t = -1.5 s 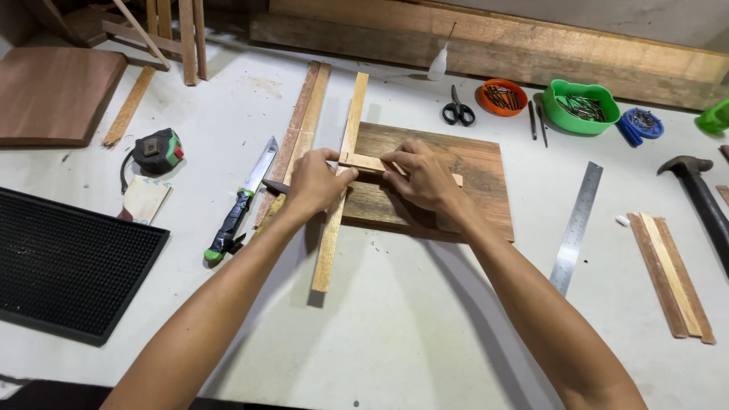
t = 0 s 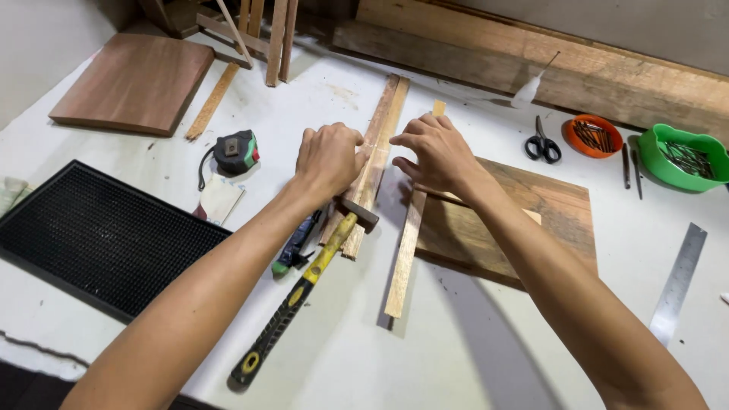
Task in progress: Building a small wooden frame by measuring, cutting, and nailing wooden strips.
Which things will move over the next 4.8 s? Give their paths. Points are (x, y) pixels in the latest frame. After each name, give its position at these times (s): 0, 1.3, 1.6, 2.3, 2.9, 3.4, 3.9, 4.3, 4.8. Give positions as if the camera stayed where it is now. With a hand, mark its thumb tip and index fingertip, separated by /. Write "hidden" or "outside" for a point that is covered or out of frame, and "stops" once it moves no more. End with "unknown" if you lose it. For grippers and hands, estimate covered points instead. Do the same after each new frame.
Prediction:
long reddish-brown wooden strip: (366, 150) (369, 108) (377, 125) (511, 199) (596, 261) (565, 251) (539, 250) (539, 252) (523, 245)
left hand: (367, 154)/(361, 144) (374, 106)/(372, 95) (387, 116)/(385, 111) (532, 200)/(529, 197) (626, 267)/(613, 259) (536, 230)/(540, 212) (516, 225)/(511, 209) stops
right hand: (397, 163)/(393, 144) (388, 134)/(375, 101) (400, 137)/(389, 107) (555, 205)/(560, 163) (622, 280)/(638, 230) (584, 261)/(605, 211) (550, 253)/(555, 219) (541, 285)/(563, 212) (526, 279)/(545, 206)

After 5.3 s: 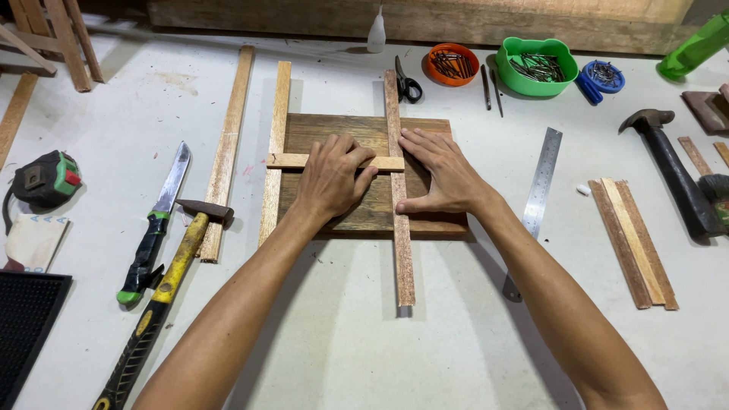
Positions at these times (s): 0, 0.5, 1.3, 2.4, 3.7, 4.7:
left hand: (377, 170)/(370, 157) (378, 171)/(369, 159) (361, 175)/(367, 162) (364, 161)/(364, 155) (380, 166)/(380, 154) (357, 186)/(353, 158)
right hand: (398, 216)/(404, 139) (395, 209)/(397, 162) (398, 191)/(403, 157) (398, 215)/(399, 154) (399, 239)/(403, 146) (401, 221)/(401, 151)

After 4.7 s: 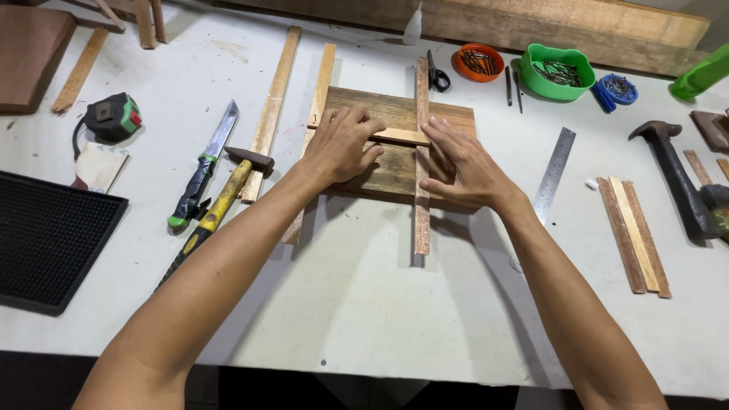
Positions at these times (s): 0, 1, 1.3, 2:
short pale wooden crosspiece: (370, 131) (385, 130) stops
left hand: (382, 154)/(382, 128) (543, 185)/(540, 173) (589, 188)/(585, 176) (637, 125)/(637, 114)
right hand: (420, 187)/(426, 125) (579, 202)/(586, 179) (639, 202)/(644, 182) (674, 128)/(680, 117)

